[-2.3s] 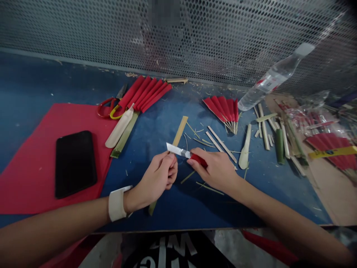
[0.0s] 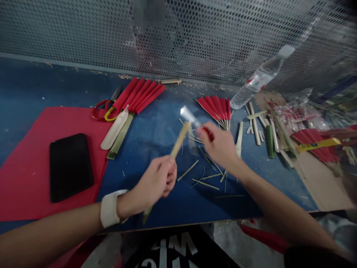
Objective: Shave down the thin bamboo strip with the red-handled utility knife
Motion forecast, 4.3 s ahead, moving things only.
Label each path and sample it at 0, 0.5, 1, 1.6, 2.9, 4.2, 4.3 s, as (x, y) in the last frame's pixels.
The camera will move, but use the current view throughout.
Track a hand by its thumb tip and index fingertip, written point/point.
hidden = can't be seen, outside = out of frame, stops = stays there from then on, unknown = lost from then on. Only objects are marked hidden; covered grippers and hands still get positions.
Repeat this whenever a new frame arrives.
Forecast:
thin bamboo strip: (168, 168) (168, 163) (166, 163) (167, 162) (169, 155) (168, 160) (168, 160)
red-handled utility knife: (198, 124) (203, 129) (199, 138) (200, 138) (190, 152) (185, 156) (185, 155)
left hand: (177, 158)/(170, 173) (178, 155)/(168, 170) (175, 155)/(165, 170) (175, 152)/(167, 168) (172, 149)/(170, 164) (174, 157)/(174, 167) (174, 156)/(174, 166)
right hand: (201, 128)/(201, 132) (203, 135)/(202, 136) (198, 143)/(198, 142) (199, 143)/(198, 142) (188, 157)/(188, 154) (184, 161)/(189, 163) (185, 160)/(189, 163)

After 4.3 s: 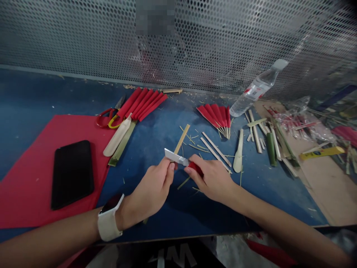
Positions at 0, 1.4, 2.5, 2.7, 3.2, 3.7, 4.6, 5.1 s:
thin bamboo strip: (169, 167) (169, 167) (170, 168) (169, 167) (169, 168) (171, 178) (169, 165) (169, 166)
red-handled utility knife: (186, 162) (189, 158) (194, 152) (190, 158) (189, 159) (196, 146) (191, 157) (189, 157)
left hand: (174, 163)/(174, 174) (174, 159)/(177, 170) (177, 160)/(178, 172) (177, 157)/(177, 171) (176, 159)/(177, 171) (179, 168)/(179, 183) (174, 159)/(176, 170) (174, 161)/(176, 171)
right hand: (185, 167)/(189, 170) (189, 164)/(191, 164) (193, 159)/(194, 160) (189, 163)/(192, 165) (188, 164)/(193, 167) (196, 150)/(198, 155) (191, 163)/(192, 162) (189, 164)/(192, 164)

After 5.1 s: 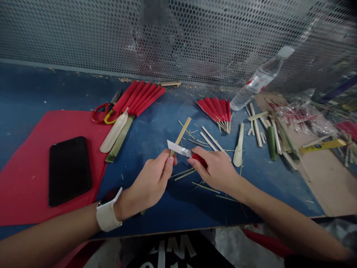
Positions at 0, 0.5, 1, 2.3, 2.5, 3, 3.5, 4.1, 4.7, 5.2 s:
thin bamboo strip: (168, 162) (168, 163) (168, 164) (167, 164) (169, 165) (170, 162) (169, 164) (167, 165) (182, 180) (171, 166)
red-handled utility knife: (188, 153) (189, 149) (195, 138) (194, 131) (231, 109) (194, 144) (188, 151) (186, 151) (213, 123) (200, 139)
left hand: (173, 157)/(175, 167) (172, 157)/(174, 166) (173, 157)/(173, 168) (173, 158)/(174, 169) (176, 162)/(176, 173) (174, 155)/(176, 168) (174, 154)/(177, 167) (173, 154)/(174, 167) (183, 172)/(181, 184) (176, 156)/(178, 170)
right hand: (188, 159)/(191, 159) (188, 155)/(193, 156) (194, 143)/(198, 145) (195, 133)/(200, 136) (225, 114)/(226, 125) (194, 150)/(196, 151) (187, 157)/(191, 159) (186, 157)/(191, 160) (209, 129)/(211, 138) (198, 144)/(200, 147)

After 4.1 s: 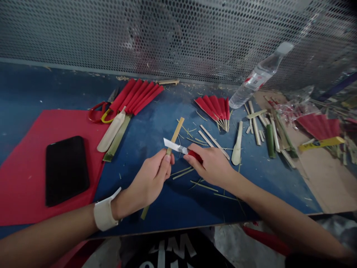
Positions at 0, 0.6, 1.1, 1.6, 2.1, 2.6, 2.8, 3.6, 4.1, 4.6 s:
thin bamboo strip: (165, 165) (179, 179) (168, 165) (165, 164) (164, 165) (164, 166) (164, 167) (165, 168) (165, 167) (168, 162)
red-handled utility knife: (184, 150) (211, 122) (198, 138) (189, 148) (188, 148) (187, 150) (187, 150) (187, 152) (186, 155) (195, 150)
left hand: (171, 153)/(172, 166) (181, 171)/(178, 183) (174, 155)/(176, 169) (172, 152)/(173, 167) (172, 154)/(175, 161) (175, 155)/(176, 162) (177, 157)/(177, 163) (175, 152)/(174, 165) (171, 150)/(173, 164) (173, 153)/(177, 167)
right hand: (183, 156)/(189, 159) (207, 127)/(210, 137) (196, 143)/(198, 146) (188, 154)/(191, 154) (187, 154)/(190, 155) (187, 155)/(190, 156) (187, 156)/(190, 156) (185, 158)/(190, 159) (184, 161)/(190, 162) (192, 160)/(193, 155)

